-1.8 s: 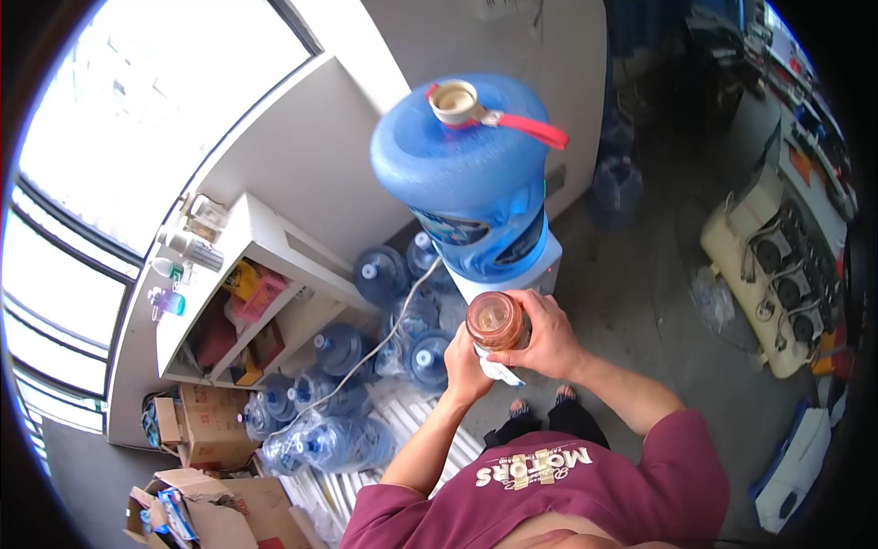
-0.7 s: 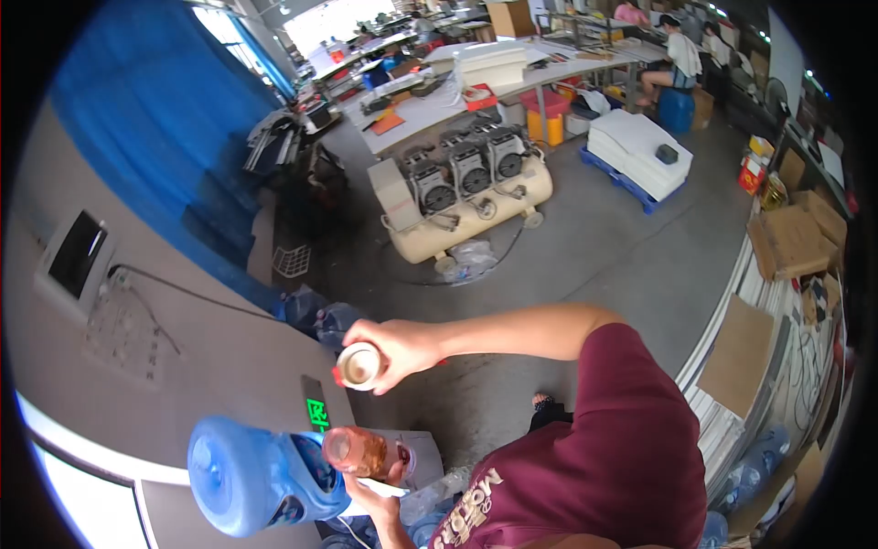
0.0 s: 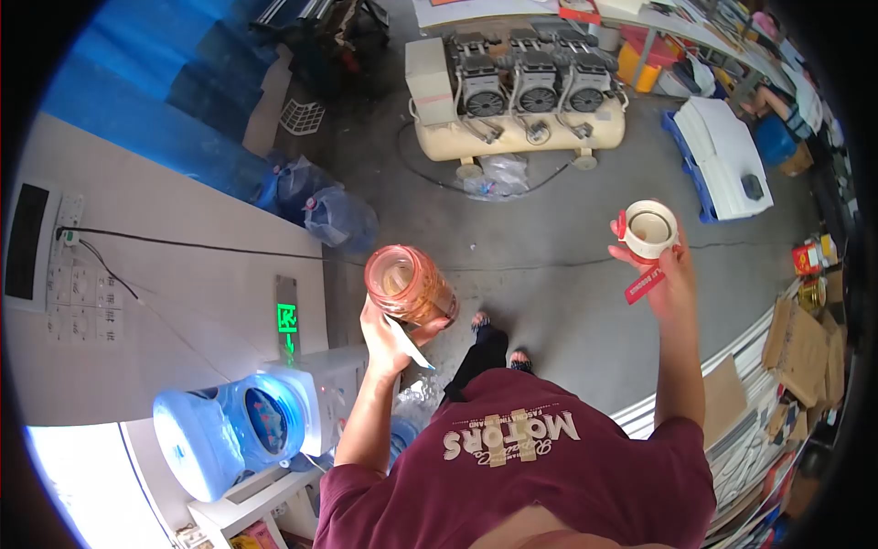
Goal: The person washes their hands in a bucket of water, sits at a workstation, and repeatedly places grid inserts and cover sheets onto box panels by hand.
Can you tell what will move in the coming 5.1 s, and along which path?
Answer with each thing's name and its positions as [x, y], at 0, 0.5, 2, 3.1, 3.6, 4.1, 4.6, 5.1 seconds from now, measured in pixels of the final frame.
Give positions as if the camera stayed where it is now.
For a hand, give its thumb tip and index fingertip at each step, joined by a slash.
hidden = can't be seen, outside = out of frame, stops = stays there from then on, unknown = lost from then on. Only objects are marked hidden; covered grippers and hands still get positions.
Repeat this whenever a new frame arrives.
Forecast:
translucent orange drinking bottle: [410, 290] [362, 149] [324, 11] outside outside outside outside outside
red bottle lid with strap: [648, 231] [350, 89] outside outside outside outside outside outside
small white and blue sachet wrapper: [407, 343] [356, 189] [321, 23] outside outside outside outside outside
left hand: [445, 320]/[405, 275] [381, 172]/[349, 146] [330, 11]/[328, 12] outside outside outside outside outside
right hand: [666, 249]/[646, 203] [365, 110]/[334, 72] outside outside outside outside outside outside

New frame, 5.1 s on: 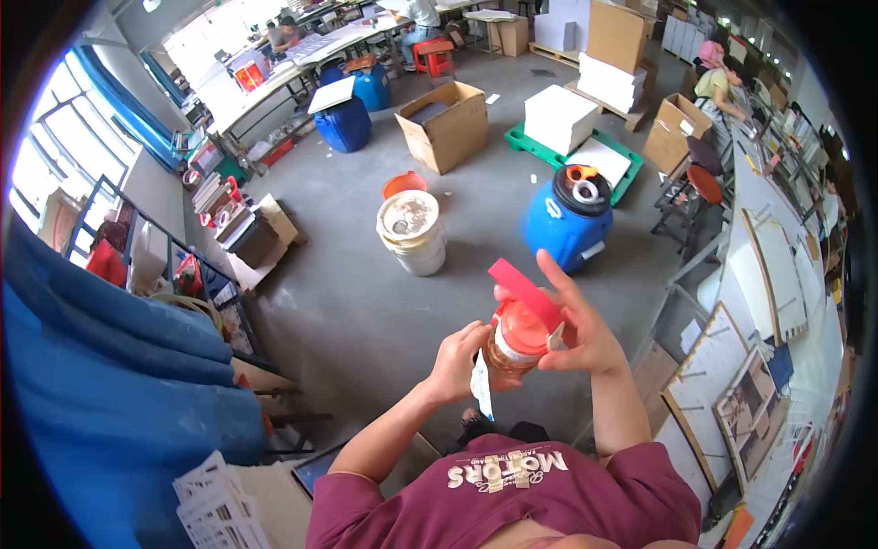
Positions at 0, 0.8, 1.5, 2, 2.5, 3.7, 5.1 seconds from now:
translucent orange drinking bottle: [512, 351] [293, 164] [273, 106] [268, 89] [265, 82] [250, 91] hidden
red bottle lid with strap: [525, 324] [273, 133] [264, 90] [260, 75] [262, 71] [246, 88] hidden
small white and blue sachet wrapper: [481, 384] [281, 179] [270, 115] [264, 96] [261, 86] [249, 93] hidden
left hand: [513, 377]/[501, 333] [300, 169]/[293, 160] [275, 111]/[268, 110] [269, 92]/[265, 91] [264, 84]/[262, 82] [252, 90]/[249, 92] [305, 86]/[309, 86]
right hand: [543, 373]/[539, 255] [273, 144]/[273, 118] [262, 97]/[266, 83] [260, 71]/[262, 75] [262, 70]/[263, 67] [267, 80]/[271, 79] [295, 75]/[300, 71]

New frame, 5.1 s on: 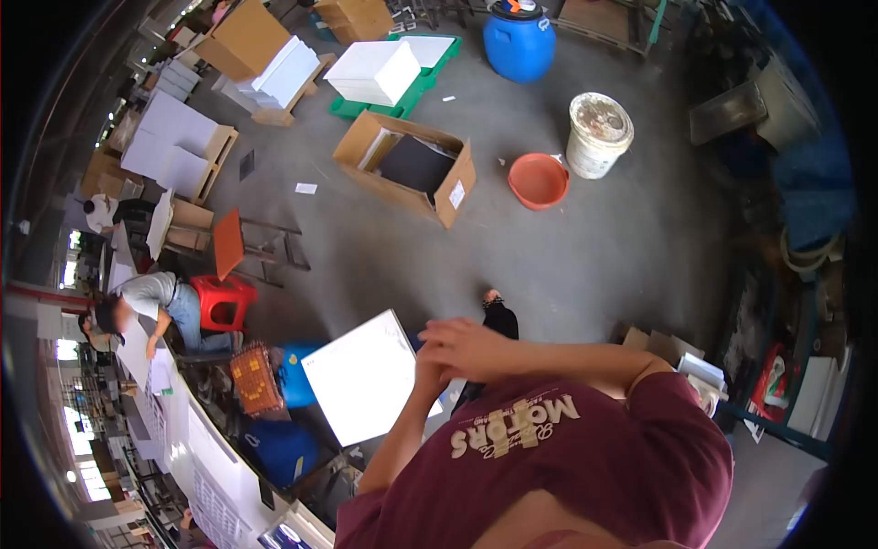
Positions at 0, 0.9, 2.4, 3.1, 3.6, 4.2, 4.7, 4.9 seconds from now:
small white and blue sachet wrapper: hidden [461, 14] outside outside hidden hidden hidden hidden
left hand: [456, 347]/[452, 335] [438, 5]/[465, 7] outside [410, 1]/[417, 0] outside outside outside outside
right hand: [446, 374]/[427, 357] [470, 20]/[471, 16] outside outside outside outside outside [404, 9]/[404, 11]

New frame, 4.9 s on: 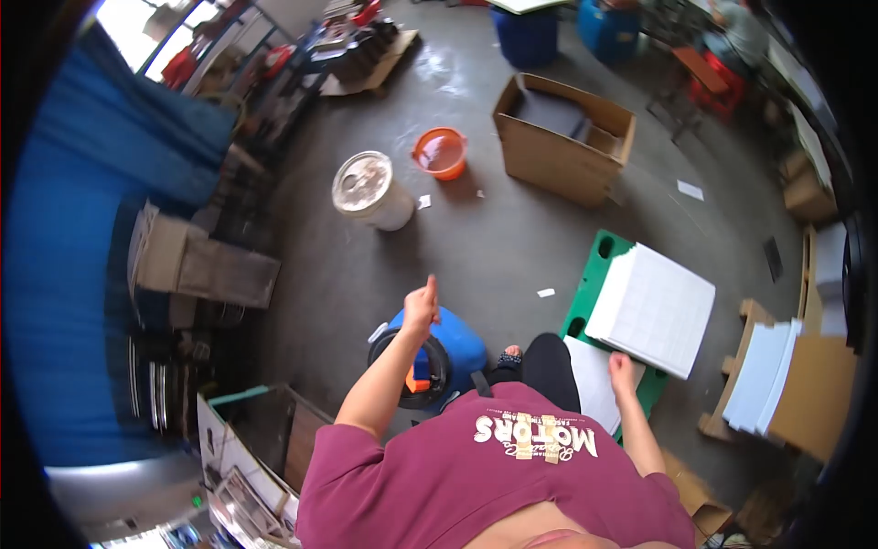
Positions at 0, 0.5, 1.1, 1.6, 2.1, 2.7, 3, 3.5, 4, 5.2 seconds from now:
left hand: [431, 274]/[434, 303] [427, 136]/[475, 118] [380, 83]/[406, 68] [415, 125]/[422, 127] [431, 156]/[435, 156] [374, 106]/[393, 108] [353, 64]/[370, 54] outside/[401, 0] outside outside
right hand: [610, 358]/[610, 358] [473, 144]/[461, 125] [404, 72]/[406, 71] [431, 123]/[433, 125] [440, 144]/[436, 146] [379, 119]/[388, 124] [353, 73]/[362, 83] [382, 10]/[383, 18] outside outside

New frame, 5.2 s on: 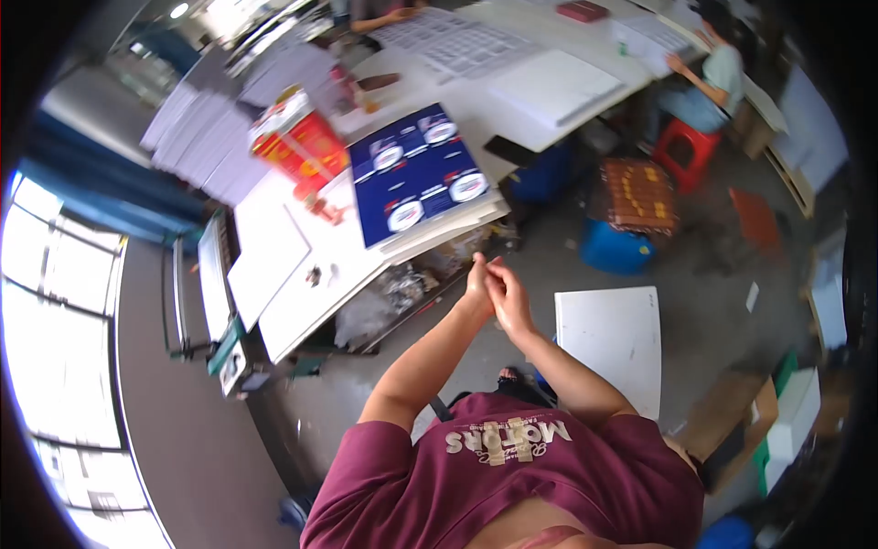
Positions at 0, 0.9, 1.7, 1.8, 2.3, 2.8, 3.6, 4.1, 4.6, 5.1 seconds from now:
left hand: [474, 253]/[501, 256] [547, 135]/[567, 155] [487, 165]/[507, 150] [485, 172]/[502, 154] [498, 166]/[510, 143] [503, 162]/[507, 142] [500, 167]/[505, 157] [534, 193]/[523, 207] [587, 114]/[563, 93] [611, 115]/[592, 92]
right hand: [490, 275]/[491, 272] [539, 137]/[545, 130] [502, 167]/[491, 164] [502, 169]/[495, 169] [516, 149]/[513, 146] [535, 125]/[528, 122] [540, 157]/[533, 153] [584, 146]/[590, 154] [589, 113]/[568, 111] [612, 93]/[593, 81]

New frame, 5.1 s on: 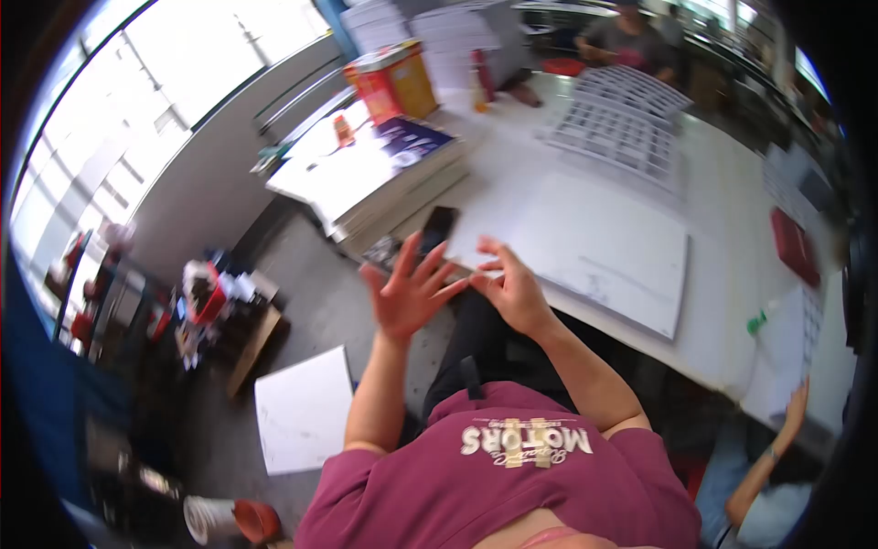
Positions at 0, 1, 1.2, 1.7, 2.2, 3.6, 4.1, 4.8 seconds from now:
white grid insert: [615, 141] [615, 141] [615, 141] [608, 126] [601, 249] stops
dark blue printed cover sheet: [381, 162] [381, 162] [381, 162] [381, 162] [381, 162] [381, 162] [382, 171] [393, 180]
left hand: [364, 269]/[415, 234] [483, 234]/[483, 242] [505, 192]/[508, 201] [503, 183]/[515, 191] [474, 203]/[508, 222] [413, 205]/[400, 197] [374, 223]/[369, 217] [358, 216]/[358, 208]
right hand: [472, 277]/[485, 239] [673, 213]/[675, 205] [654, 183]/[657, 171] [650, 157]/[651, 151] [658, 327]/[660, 311] [698, 352]/[709, 337] [700, 312]/[703, 307] [691, 301]/[692, 295]

